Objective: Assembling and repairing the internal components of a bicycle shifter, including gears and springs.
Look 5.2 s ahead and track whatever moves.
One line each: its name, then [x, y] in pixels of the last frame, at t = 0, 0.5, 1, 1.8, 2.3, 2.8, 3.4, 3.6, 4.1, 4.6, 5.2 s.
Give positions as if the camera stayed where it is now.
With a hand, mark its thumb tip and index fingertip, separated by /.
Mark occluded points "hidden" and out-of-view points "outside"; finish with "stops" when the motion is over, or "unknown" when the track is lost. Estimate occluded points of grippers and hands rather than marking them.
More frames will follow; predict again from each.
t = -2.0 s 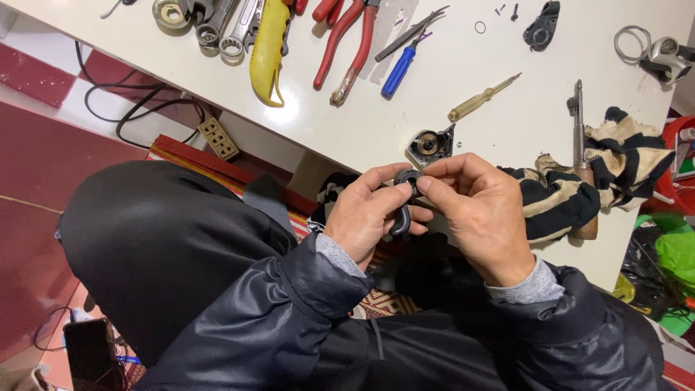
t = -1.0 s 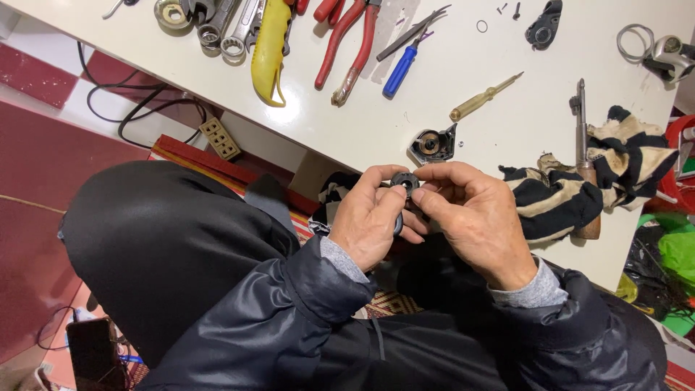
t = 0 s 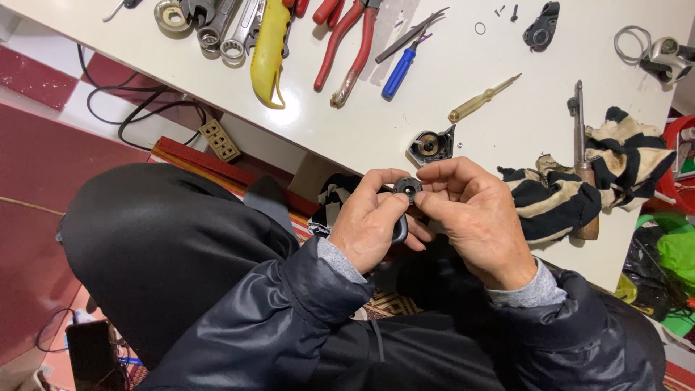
toothed metal ratchet ring: [408, 189] [408, 188] [410, 188] [415, 187] [416, 187] [419, 185] [426, 188] [442, 178] [447, 172] [445, 172] [440, 169]
right hand: [417, 198]/[418, 174] [417, 198]/[421, 177] [418, 195]/[425, 177] [424, 193]/[429, 175] [420, 208]/[426, 173] [420, 194]/[424, 172] [434, 190]/[438, 184] [453, 178]/[456, 174] [457, 176]/[461, 158] [452, 178]/[459, 168] [444, 179]/[450, 169]

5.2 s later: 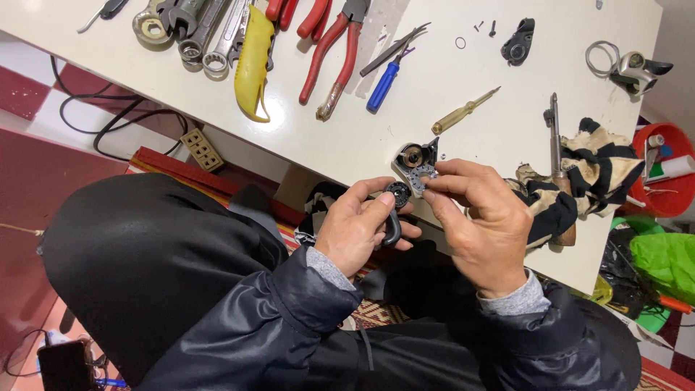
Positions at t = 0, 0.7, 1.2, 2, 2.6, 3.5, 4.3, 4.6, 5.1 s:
black shifter lever with round hub: [394, 213] [385, 211] [358, 185] [359, 184] [359, 185] [364, 186] [369, 172] [375, 158] [369, 139]
toothed metal ratchet ring: [424, 178] [385, 178] [385, 178] [382, 185] [428, 160] [428, 160] [481, 174] [496, 177] [494, 176]
left hand: [384, 194]/[389, 182] [375, 193]/[380, 183] [342, 172]/[342, 163] [345, 169]/[349, 159] [346, 170]/[349, 162] [349, 171]/[352, 163] [363, 163]/[364, 148] [372, 148]/[372, 133] [359, 160]/[366, 120]
right hand: [428, 188]/[433, 179] [434, 176]/[440, 164] [384, 197]/[392, 174] [382, 194]/[391, 183] [439, 167]/[436, 168] [444, 163]/[440, 163] [501, 186]/[497, 179] [514, 192]/[512, 186] [513, 185]/[510, 184]

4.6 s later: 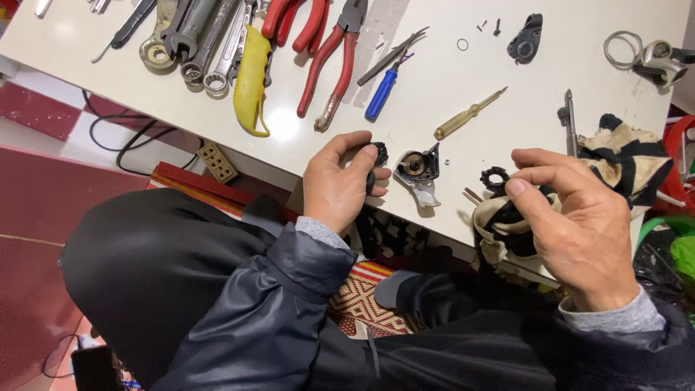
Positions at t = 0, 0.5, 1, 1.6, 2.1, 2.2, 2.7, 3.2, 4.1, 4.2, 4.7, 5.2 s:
black shifter lever with round hub: [375, 163] [367, 145] [366, 140] [358, 143] stops
toothed metal ratchet ring: [495, 178] [496, 176] [486, 174] [526, 158] [526, 211] [526, 214] [505, 221] [506, 236] hidden hidden hidden hidden
black and cream striped rag: [508, 226] [508, 226] [508, 226] [508, 226] [508, 226] [508, 226] [532, 215] [529, 211] [523, 221] [523, 222] [520, 225] [534, 222]
left hand: [370, 152]/[372, 139] [360, 165]/[365, 125] [358, 153]/[363, 113] [394, 148]/[385, 110] [498, 208]/[504, 220] [498, 213]/[504, 222] [483, 226]/[485, 227] [495, 235]/[495, 234] [503, 247]/[507, 248] [506, 249]/[507, 249] [502, 244]/[504, 246] [500, 242]/[501, 244]
right hand: [515, 193]/[512, 187] [514, 186]/[512, 185] [503, 186]/[499, 185] [540, 174]/[536, 170] [532, 223]/[529, 217] [535, 229]/[531, 218] [522, 229]/[529, 219] [531, 244]/[534, 223] [521, 236]/[524, 223] [526, 240]/[525, 225] [525, 252]/[527, 219] [559, 230]/[560, 205]

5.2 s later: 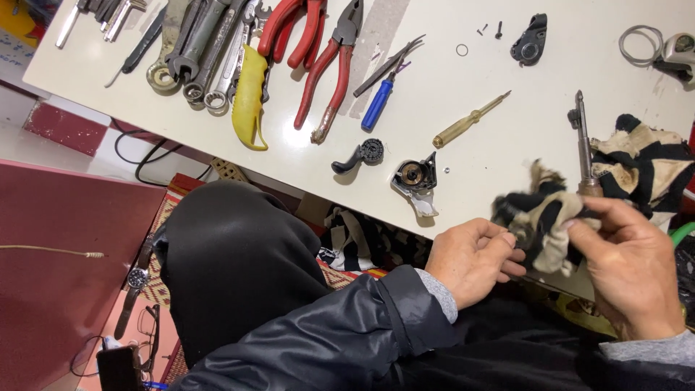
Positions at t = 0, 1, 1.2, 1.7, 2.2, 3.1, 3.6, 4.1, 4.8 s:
black and cream striped rag: [543, 220] [532, 187] stops
left hand: [507, 242]/[510, 245] [472, 226]/[476, 215] [467, 228]/[466, 221] [453, 245]/[453, 242] [451, 251]/[453, 240] [417, 227]/[400, 208] [413, 211]/[391, 166] [415, 212]/[394, 167] [418, 214]/[398, 165]
right hand: [572, 228]/[572, 201] [486, 190]/[496, 173] [431, 185]/[436, 169] [403, 173]/[403, 160] [403, 170]/[406, 163] [411, 173]/[405, 163] [411, 178]/[411, 170] [412, 181]/[413, 174] [413, 172]/[415, 170]

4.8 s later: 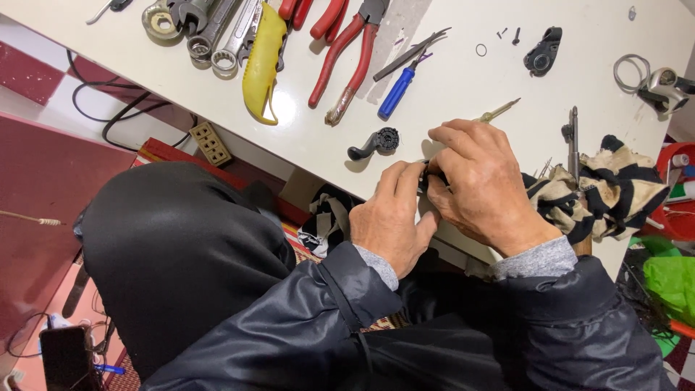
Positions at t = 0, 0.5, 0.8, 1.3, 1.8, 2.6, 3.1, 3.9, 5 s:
open shifter housing with coil spring: [428, 177] [430, 176] [430, 175] [429, 175] [431, 176] [433, 176] [436, 179] [437, 178] [442, 176]
left hand: [429, 215]/[421, 162] [428, 211]/[419, 160] [426, 211]/[417, 160] [425, 209]/[419, 159] [424, 203]/[419, 160] [424, 199]/[426, 160] [427, 197]/[427, 159] [421, 194]/[428, 162] [429, 197]/[431, 162]
right hand: [432, 171]/[437, 170] [439, 176]/[437, 166] [434, 177]/[434, 166] [433, 172]/[436, 167] [438, 175]/[439, 163] [437, 172]/[434, 169] [446, 172]/[438, 165] [440, 178]/[442, 173] [469, 178]/[465, 159]

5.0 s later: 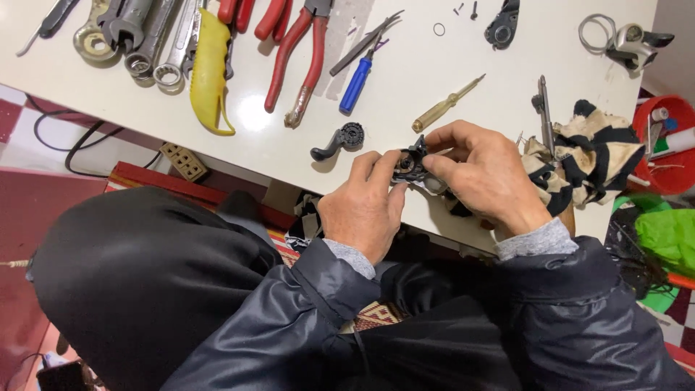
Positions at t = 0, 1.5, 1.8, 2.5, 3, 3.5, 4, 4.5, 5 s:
open shifter housing with coil spring: [409, 165] [417, 163] [417, 163] [422, 158] stops
left hand: [398, 188]/[395, 152] [395, 166]/[388, 152] [402, 161]/[394, 150] [401, 159]/[403, 145] [399, 157]/[403, 140] [401, 161]/[410, 138] [405, 165]/[419, 145] [403, 167]/[411, 162] [403, 166]/[412, 159]
right hand: [435, 164]/[430, 145] [438, 160]/[436, 136] [441, 161]/[438, 135] [443, 156]/[437, 131] [448, 156]/[435, 143] [443, 165]/[433, 147] [440, 175]/[437, 155] [433, 172]/[432, 153] [437, 170]/[433, 152]

